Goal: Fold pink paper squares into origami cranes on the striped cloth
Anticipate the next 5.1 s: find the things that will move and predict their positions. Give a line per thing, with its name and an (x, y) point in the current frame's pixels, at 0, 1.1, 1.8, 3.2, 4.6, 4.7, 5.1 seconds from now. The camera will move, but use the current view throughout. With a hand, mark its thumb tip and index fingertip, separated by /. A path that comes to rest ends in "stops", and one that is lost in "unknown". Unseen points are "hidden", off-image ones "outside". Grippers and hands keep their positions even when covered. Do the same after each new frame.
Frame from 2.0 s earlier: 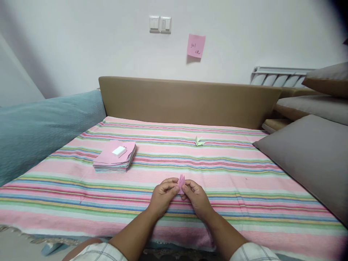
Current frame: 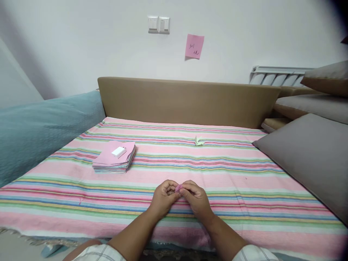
pink origami crane: (179, 188) (182, 194) (182, 194) (184, 195) (182, 190) stops
left hand: (183, 193)/(178, 189) (185, 203)/(180, 197) (186, 202)/(180, 196) (187, 205)/(180, 197) (185, 197)/(178, 191) stops
right hand: (181, 190)/(177, 188) (184, 190)/(182, 191) (185, 190)/(183, 191) (185, 184)/(188, 193) (181, 185)/(183, 192) stops

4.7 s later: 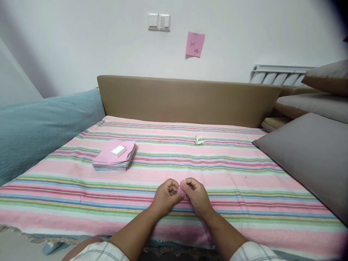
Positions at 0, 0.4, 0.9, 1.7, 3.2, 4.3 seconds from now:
left hand: (185, 195)/(179, 190) (186, 197)/(179, 191) (183, 190)/(177, 185) (179, 189)/(177, 185) (183, 197)/(181, 195) (183, 193)/(182, 192)
right hand: (181, 183)/(182, 187) (183, 182)/(184, 188) (184, 181)/(180, 182) (183, 187)/(180, 178) (186, 191)/(184, 189) (184, 190)/(181, 192)

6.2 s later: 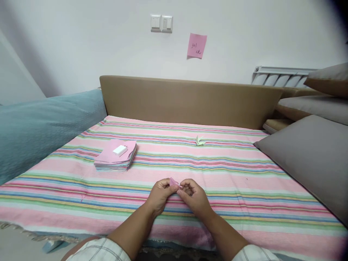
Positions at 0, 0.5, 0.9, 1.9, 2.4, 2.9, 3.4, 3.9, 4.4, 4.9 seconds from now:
pink origami crane: (174, 183) (174, 184) (173, 183) (173, 183) (173, 184) (172, 185) (173, 185) (179, 180) stops
left hand: (178, 186)/(177, 187) (179, 187)/(177, 188) (176, 183)/(175, 184) (177, 183)/(175, 186) (177, 185)/(175, 188) (177, 184)/(174, 189) (178, 183)/(175, 188) (178, 184)/(176, 186) (179, 184)/(175, 182) (179, 185)/(180, 180)
right hand: (178, 190)/(180, 188) (180, 187)/(181, 191) (180, 187)/(182, 185) (179, 186)/(178, 188) (175, 190)/(176, 194) (174, 191)/(177, 195) (175, 190)/(178, 194) (180, 184)/(183, 190) (181, 183)/(183, 188) (179, 187)/(179, 183)

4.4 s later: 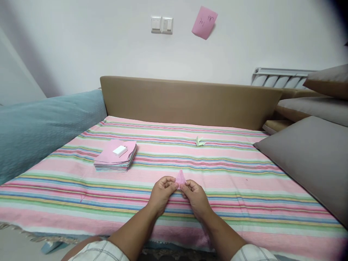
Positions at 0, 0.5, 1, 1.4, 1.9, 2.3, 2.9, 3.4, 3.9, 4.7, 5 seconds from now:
pink origami crane: (181, 180) (179, 181) (179, 183) (179, 184) (180, 185) (180, 185) (179, 185) (180, 184) (179, 185) stops
left hand: (179, 184)/(175, 182) (179, 185)/(180, 181) (178, 185)/(179, 187) (177, 184)/(180, 193) (178, 185)/(180, 190) (176, 183)/(174, 192) (177, 184)/(173, 185) (179, 185)/(177, 186) (177, 183)/(177, 186) (177, 183)/(178, 194) (177, 182)/(176, 194)

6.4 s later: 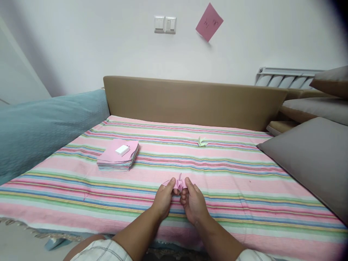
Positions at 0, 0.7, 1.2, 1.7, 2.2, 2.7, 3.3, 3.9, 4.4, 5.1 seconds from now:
pink origami crane: (179, 184) (179, 185) (179, 184) (178, 181) (179, 179) (179, 177) (180, 178) (185, 175) (202, 154) (204, 147)
left hand: (175, 178)/(178, 193) (175, 178)/(179, 186) (173, 176)/(177, 182) (169, 174)/(170, 179) (169, 174)/(170, 180) (172, 175)/(173, 182) (174, 177)/(175, 185) (173, 176)/(174, 182) (187, 199)/(189, 201) (189, 214)/(192, 213)
right hand: (186, 177)/(184, 188) (184, 177)/(185, 188) (186, 177)/(186, 186) (191, 174)/(188, 183) (195, 173)/(193, 175) (184, 180)/(186, 178) (186, 179)/(186, 179) (190, 176)/(189, 177) (207, 155)/(206, 158) (210, 149)/(208, 151)

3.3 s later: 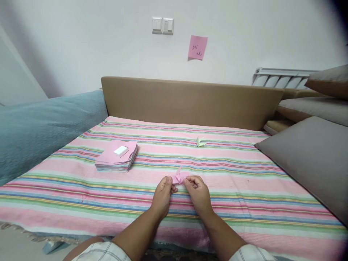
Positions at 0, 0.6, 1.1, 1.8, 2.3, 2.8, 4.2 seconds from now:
pink origami crane: (179, 178) (183, 175) (200, 154) (203, 147) stops
left hand: (172, 177)/(174, 185) (171, 177)/(173, 183) (186, 199)/(187, 201) (188, 215)/(190, 213) (189, 213)/(191, 214) (138, 161)/(141, 159) (119, 164)/(124, 158)
right hand: (185, 179)/(185, 179) (188, 176)/(188, 177) (205, 155)/(204, 158) (208, 149)/(207, 151) (210, 150)/(210, 149) unknown

